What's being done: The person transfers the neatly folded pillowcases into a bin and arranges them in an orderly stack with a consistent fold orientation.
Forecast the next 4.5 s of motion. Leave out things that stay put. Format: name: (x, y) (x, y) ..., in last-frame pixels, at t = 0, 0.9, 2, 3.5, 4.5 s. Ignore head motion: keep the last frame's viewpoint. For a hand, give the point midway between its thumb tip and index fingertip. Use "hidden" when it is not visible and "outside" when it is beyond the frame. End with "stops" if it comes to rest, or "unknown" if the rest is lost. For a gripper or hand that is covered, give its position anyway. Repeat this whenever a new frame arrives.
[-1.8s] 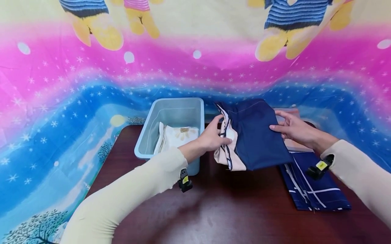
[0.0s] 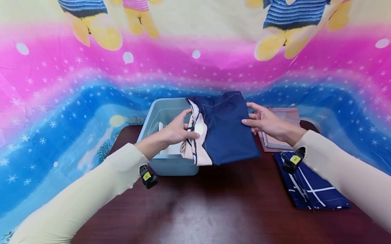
navy pillowcase with pink and white edge: (220, 129) (202, 129) (185, 126) (172, 124) (174, 129)
left hand: (198, 121) (180, 120) (166, 115) (155, 112) (160, 120)
right hand: (247, 110) (229, 111) (213, 108) (197, 107) (194, 114)

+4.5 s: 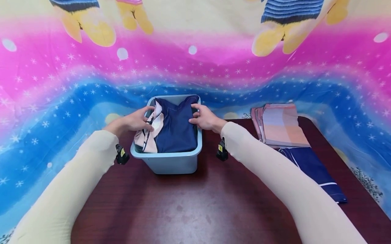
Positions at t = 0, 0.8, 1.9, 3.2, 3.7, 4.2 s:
navy pillowcase with pink and white edge: (171, 127) (172, 130) (177, 138) stops
left hand: (156, 118) (158, 122) (162, 128) (166, 125) (176, 128) (187, 134)
right hand: (191, 112) (189, 115) (186, 119) (196, 121) (210, 122) (218, 127)

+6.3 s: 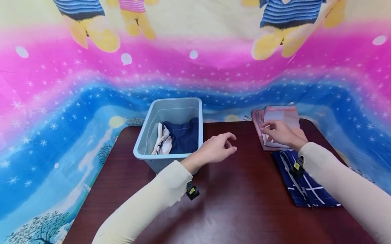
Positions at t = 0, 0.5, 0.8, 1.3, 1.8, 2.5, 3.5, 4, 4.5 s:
left hand: (239, 145) (240, 150) (240, 152) (237, 154) (236, 155) (237, 156) (235, 157) stops
right hand: (263, 128) (266, 129) (270, 131) (271, 135) (265, 141) (262, 145) (264, 149) (277, 154) (280, 167)

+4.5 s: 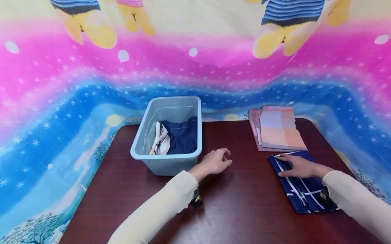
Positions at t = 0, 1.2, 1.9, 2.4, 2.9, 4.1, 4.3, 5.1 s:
navy pillowcase with white stripes: (302, 182) (261, 177) (256, 173) (255, 173) (255, 173) (252, 173) stops
right hand: (280, 167) (240, 157) (238, 152) (251, 148) (272, 162) (264, 162) stops

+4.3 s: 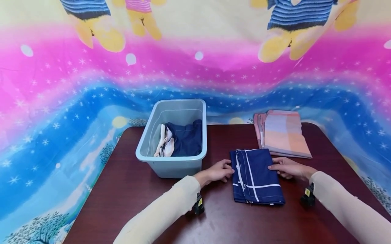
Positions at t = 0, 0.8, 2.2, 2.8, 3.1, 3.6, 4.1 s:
navy pillowcase with white stripes: (257, 176) (256, 176) (255, 175) (255, 175) (256, 175) (255, 175) (253, 169)

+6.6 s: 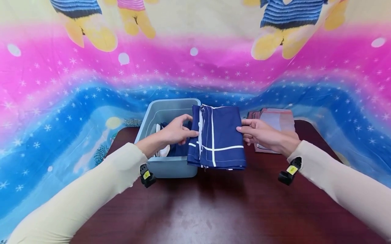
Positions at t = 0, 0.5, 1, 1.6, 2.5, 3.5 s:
navy pillowcase with white stripes: (217, 137) (205, 132) (198, 132) (187, 129) (174, 125) (173, 130)
left hand: (199, 126) (188, 122) (181, 122) (171, 120) (160, 117) (160, 127)
right hand: (238, 125) (229, 120) (221, 120) (208, 116) (195, 112) (191, 119)

